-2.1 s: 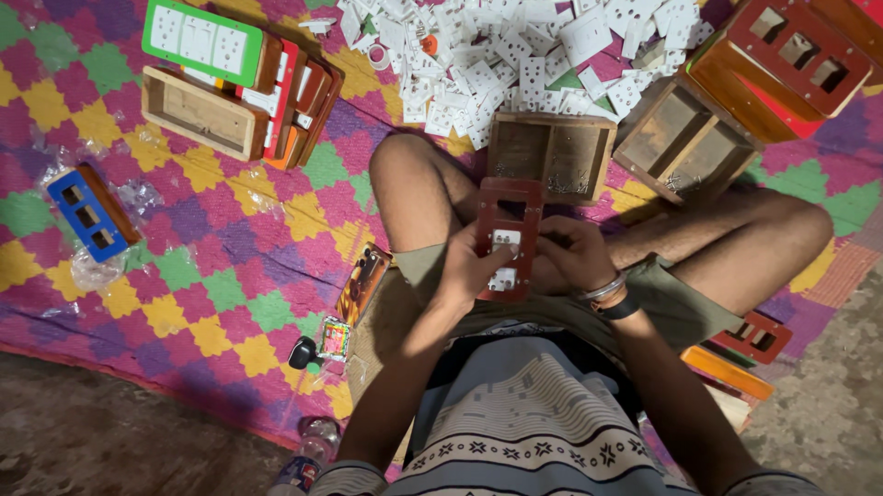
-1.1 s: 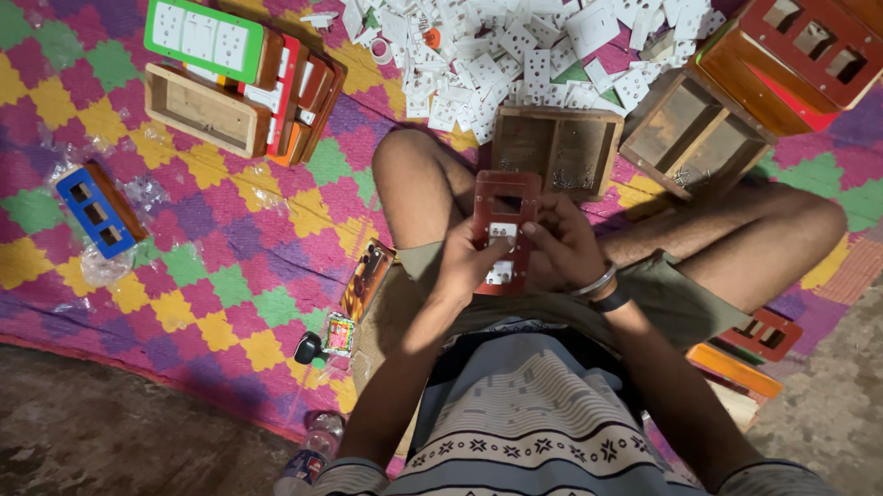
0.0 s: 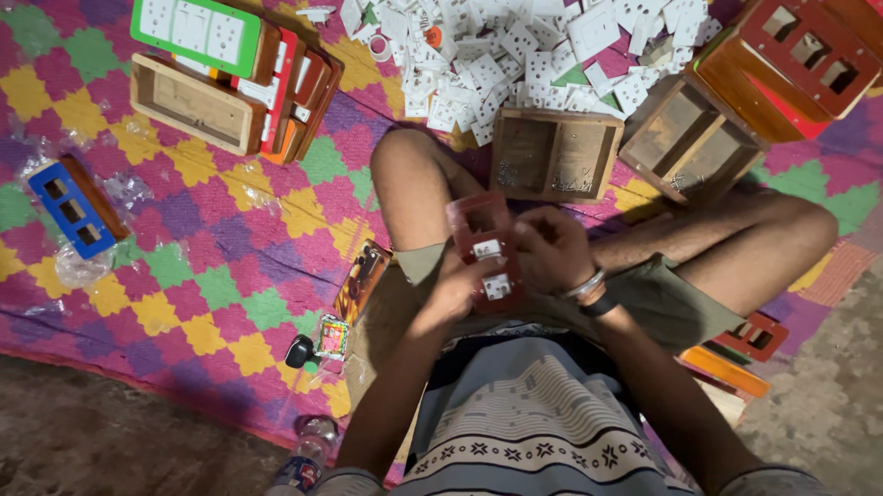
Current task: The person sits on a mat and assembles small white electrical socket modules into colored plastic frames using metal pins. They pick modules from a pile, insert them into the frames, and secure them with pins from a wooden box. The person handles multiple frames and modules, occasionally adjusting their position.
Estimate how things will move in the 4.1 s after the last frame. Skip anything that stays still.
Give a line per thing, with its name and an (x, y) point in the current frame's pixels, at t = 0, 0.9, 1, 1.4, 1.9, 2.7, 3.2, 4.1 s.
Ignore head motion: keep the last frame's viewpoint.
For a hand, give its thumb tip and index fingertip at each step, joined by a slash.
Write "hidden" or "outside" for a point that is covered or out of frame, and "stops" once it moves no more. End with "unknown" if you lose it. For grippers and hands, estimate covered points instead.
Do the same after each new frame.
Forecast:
reddish-brown frame with white sockets: (487, 252) (458, 235) (459, 235) (474, 233) (482, 233) (482, 233) (480, 235) (479, 227)
left hand: (499, 262)/(501, 242) (473, 243)/(467, 223) (476, 242)/(472, 223) (490, 245)/(490, 226) (497, 242)/(498, 221) (497, 241)/(500, 223) (492, 242)/(496, 221) (489, 240)/(467, 194)
right hand: (522, 228)/(523, 220) (515, 182)/(513, 179) (516, 180)/(515, 177) (511, 215)/(508, 209) (509, 224)/(505, 222) (506, 226)/(505, 222) (507, 236)/(500, 222) (516, 240)/(504, 227)

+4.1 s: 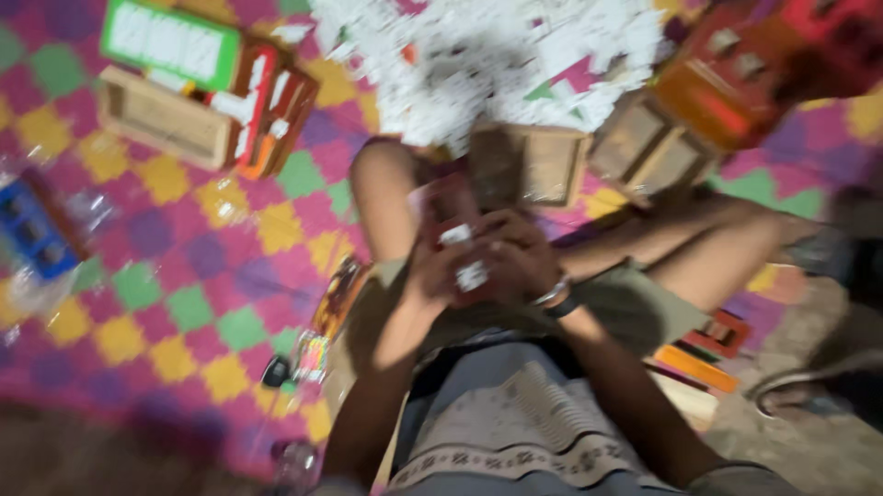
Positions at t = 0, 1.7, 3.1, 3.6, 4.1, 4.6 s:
reddish-brown frame with white sockets: (457, 237) (507, 206) hidden hidden hidden (499, 182)
black strap phone mount: hidden outside (827, 209) (712, 182) (731, 232) (813, 288)
left hand: (467, 249)/(444, 205) (525, 156)/(538, 152) unknown
right hand: (493, 249)/(481, 237) (523, 222)/(521, 220) (843, 332)/(855, 281) (870, 259)/(834, 227) outside/(844, 283) outside/(847, 269)

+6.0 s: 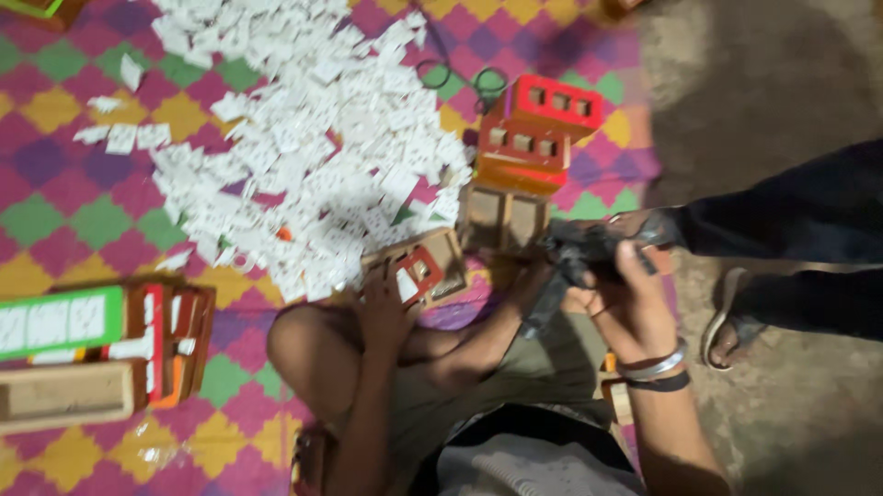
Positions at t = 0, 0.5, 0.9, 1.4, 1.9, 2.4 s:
black strap phone mount: (579, 256) (507, 274) (410, 284) (390, 313) (384, 308) (451, 320)
black smartphone: hidden outside outside (853, 177) (591, 371) (577, 372)
left hand: (418, 308)/(390, 265) (504, 297)/(497, 264) (358, 265)/(388, 253) (334, 305)/(359, 293) (369, 297)/(372, 286) (473, 332)/(443, 295)
right hand: (626, 247)/(600, 233) (564, 260)/(536, 249) (682, 281)/(683, 261) (793, 240)/(822, 185) (613, 374)/(585, 345) (558, 354)/(528, 339)

